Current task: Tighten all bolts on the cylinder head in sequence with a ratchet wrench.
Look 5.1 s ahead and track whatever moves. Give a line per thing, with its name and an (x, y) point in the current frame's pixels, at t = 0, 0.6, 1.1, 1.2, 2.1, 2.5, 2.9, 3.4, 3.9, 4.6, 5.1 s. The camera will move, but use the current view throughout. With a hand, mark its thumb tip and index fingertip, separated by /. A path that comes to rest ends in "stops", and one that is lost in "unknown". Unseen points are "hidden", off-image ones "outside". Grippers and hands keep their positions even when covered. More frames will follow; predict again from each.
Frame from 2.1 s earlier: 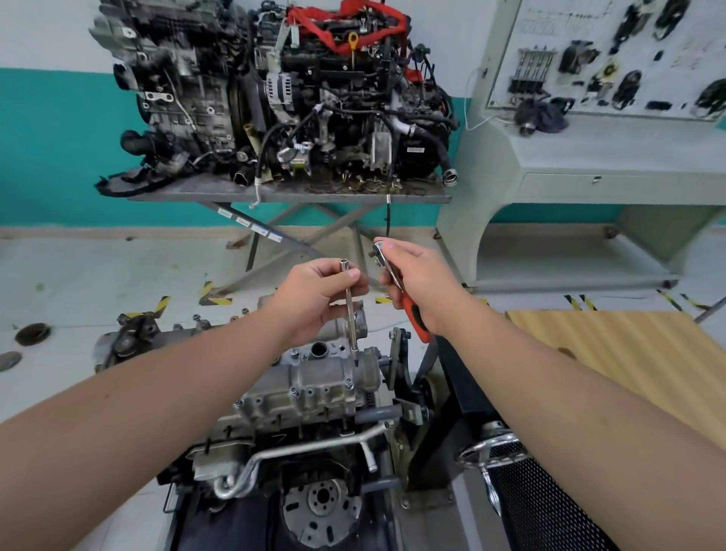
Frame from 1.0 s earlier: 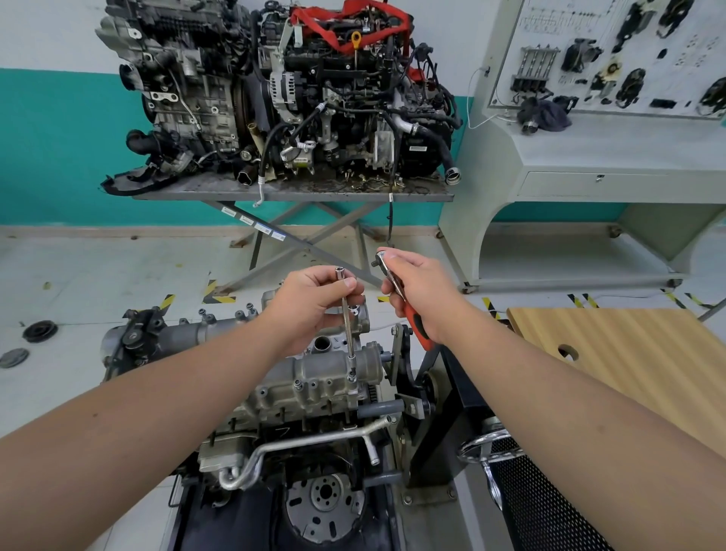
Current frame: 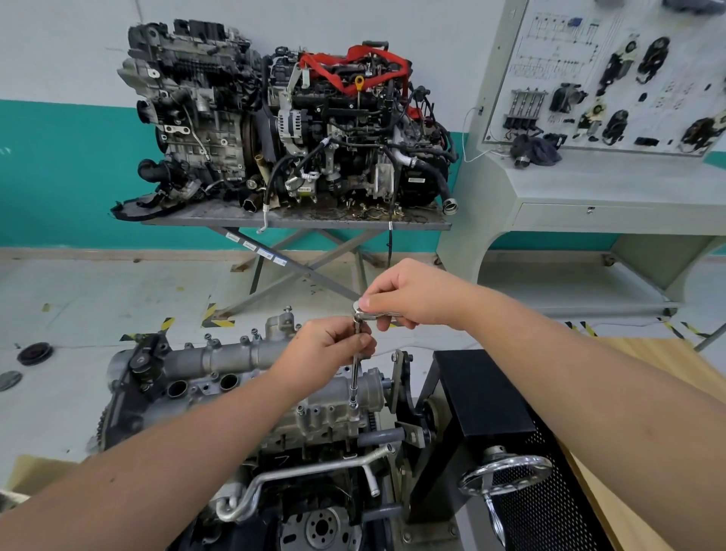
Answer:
red-handled ratchet wrench: (395, 316) (414, 309) (406, 302) (402, 300) (359, 308) (363, 310) (388, 291) (401, 298) (336, 349) (405, 307) (323, 340)
left hand: (367, 335)/(375, 338) (369, 340)/(376, 341) (366, 343)/(377, 343) (364, 339)/(374, 340) (358, 337)/(365, 341) (362, 338)/(369, 341) (366, 340)/(368, 348) (364, 348)/(361, 364) (362, 348)/(358, 364) (360, 379)/(345, 396) (362, 382)/(354, 391)
right hand: (356, 300)/(360, 314) (364, 311)/(366, 323) (360, 312)/(362, 320) (355, 309)/(358, 317) (344, 295)/(361, 306) (361, 294)/(370, 308) (368, 286)/(365, 306) (361, 291)/(363, 294) (354, 322)/(344, 313) (359, 291)/(367, 294) (347, 322)/(329, 295)

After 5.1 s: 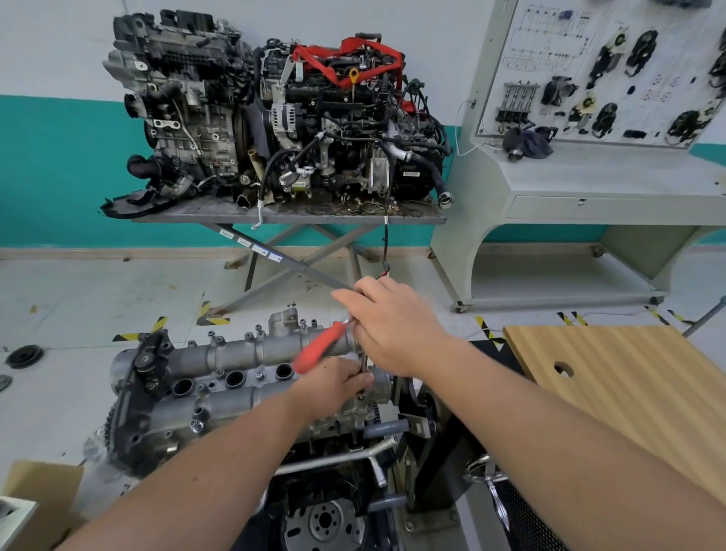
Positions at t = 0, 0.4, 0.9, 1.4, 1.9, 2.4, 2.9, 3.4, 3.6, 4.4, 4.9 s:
red-handled ratchet wrench: (334, 334) (329, 307) (337, 285) (388, 279) (330, 328) (331, 284) (392, 332) (322, 294) (350, 279) (317, 319) (397, 288)
steel socket extension bar: (364, 359) (373, 344) (370, 344) (365, 348) (363, 364) (364, 350) (360, 368) (364, 358) stops
left hand: (369, 375)/(362, 383) (371, 377)/(357, 392) (371, 376)/(357, 392) (369, 377)/(357, 393) (369, 378)/(355, 388) (370, 376)/(356, 394) (366, 379)/(356, 398) (368, 378)/(354, 399) (369, 380)/(352, 400) (368, 380)/(360, 396) (361, 348)/(374, 330)
right hand: (357, 316)/(337, 289) (357, 301)/(344, 309) (362, 288)/(345, 291) (361, 298)/(370, 294) (349, 312)/(339, 297) (342, 293)/(344, 311) (352, 299)/(346, 278) (328, 290)/(351, 303) (350, 289)/(344, 295) (346, 315)/(344, 303) (362, 288)/(360, 291)

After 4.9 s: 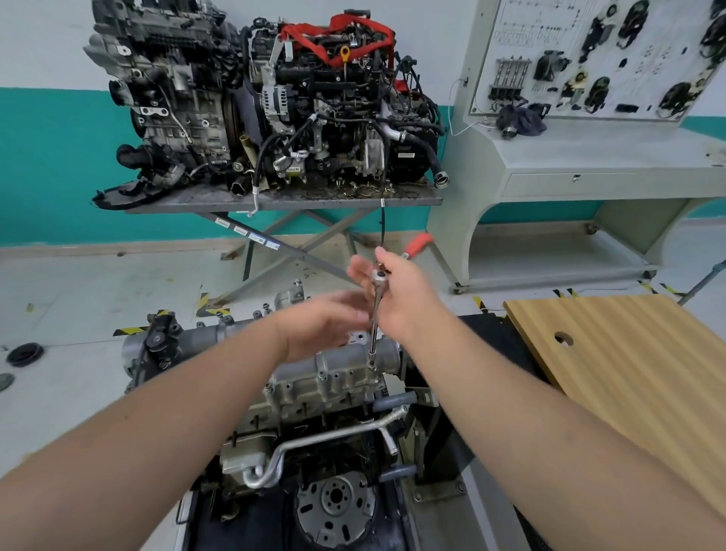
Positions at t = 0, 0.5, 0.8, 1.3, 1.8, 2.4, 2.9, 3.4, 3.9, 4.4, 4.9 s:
red-handled ratchet wrench: (406, 256) (344, 304) (328, 277) (373, 248) (406, 304) (349, 257) (415, 289) (330, 276) (428, 271) (341, 306) (380, 251)
steel socket extension bar: (374, 320) (374, 331) (373, 337) (379, 322) (379, 325) (379, 328) (371, 323) (375, 336) (375, 319) (375, 346) (377, 324)
left hand: (373, 314)/(384, 299) (360, 296)/(375, 300) (374, 363)/(356, 370) (377, 362)/(367, 364) (375, 366)/(371, 369) (376, 364)/(366, 370) (373, 366)/(367, 371) (376, 364)/(372, 365) (374, 363)/(372, 363) (369, 377)/(375, 362) (374, 366)/(370, 371)
right hand: (371, 256)/(369, 260) (371, 286)/(357, 275) (337, 271)/(355, 275) (367, 266)/(361, 263) (369, 269)/(368, 248) (359, 259)/(365, 277) (375, 261)/(368, 248) (345, 269)/(357, 270) (387, 252)/(394, 251) (368, 285)/(365, 275) (364, 268)/(357, 269)

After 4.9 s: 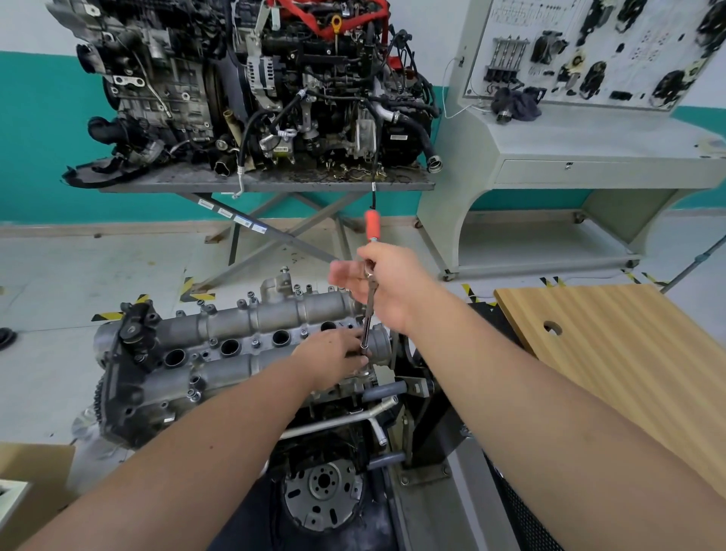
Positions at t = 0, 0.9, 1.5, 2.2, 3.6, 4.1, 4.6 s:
red-handled ratchet wrench: (373, 239) (331, 249) (388, 308) (363, 238) (416, 268) (314, 291) (410, 255)
right hand: (356, 257)/(348, 257) (354, 257)/(359, 263) (363, 271)/(347, 253) (354, 256)/(347, 261) (369, 249)/(380, 254) (327, 287)/(339, 271) (359, 255)/(363, 254)

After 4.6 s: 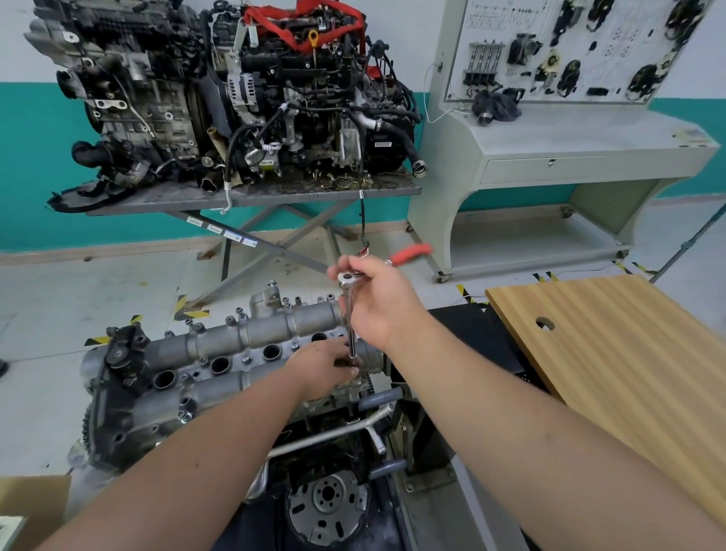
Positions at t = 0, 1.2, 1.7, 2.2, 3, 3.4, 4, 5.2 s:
red-handled ratchet wrench: (391, 262) (410, 281) (300, 300) (357, 251) (360, 330) (380, 317) (401, 285) (373, 251)
steel socket extension bar: (349, 324) (355, 322) (356, 324) (358, 326) (357, 337) (356, 343) (353, 334) (361, 326)
right hand: (341, 265)/(345, 265) (357, 261)/(365, 265) (312, 295)/(320, 269) (341, 272)/(335, 274) (346, 291)/(343, 294) (352, 280)/(336, 274) (347, 286)/(348, 280) (356, 269)/(356, 263)

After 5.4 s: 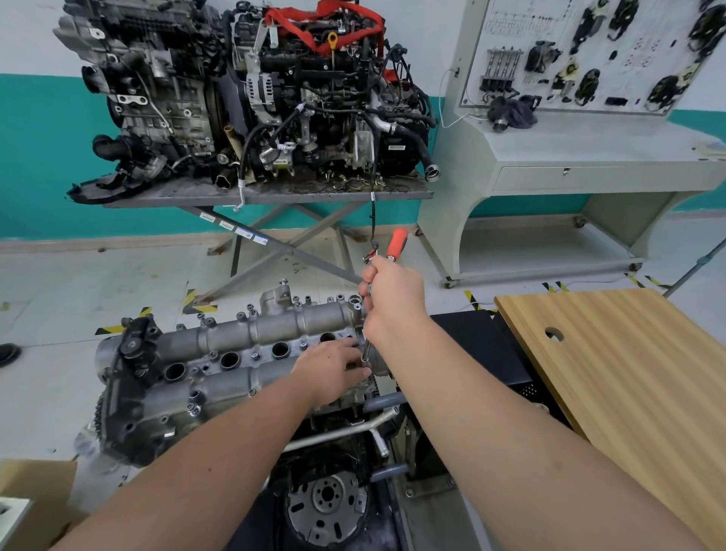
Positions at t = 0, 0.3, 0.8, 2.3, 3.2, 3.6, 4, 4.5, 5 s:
red-handled ratchet wrench: (392, 256) (352, 259) (350, 259) (319, 317) (420, 273) (434, 304) (383, 298) (312, 291) (406, 280)
steel socket extension bar: (366, 344) (368, 334) (369, 332) hidden (369, 340) (366, 337) (363, 334) (359, 331) (362, 348)
left hand: (369, 368)/(367, 365) (369, 367)/(362, 371) (369, 368)/(364, 368) (365, 373)/(363, 356) (395, 297)/(409, 274) (390, 298)/(400, 296) unknown
right hand: (372, 270)/(372, 267) (350, 279)/(339, 279) (367, 280)/(346, 283) (347, 306)/(339, 291) (391, 265)/(375, 269) (405, 345)/(386, 332) unknown

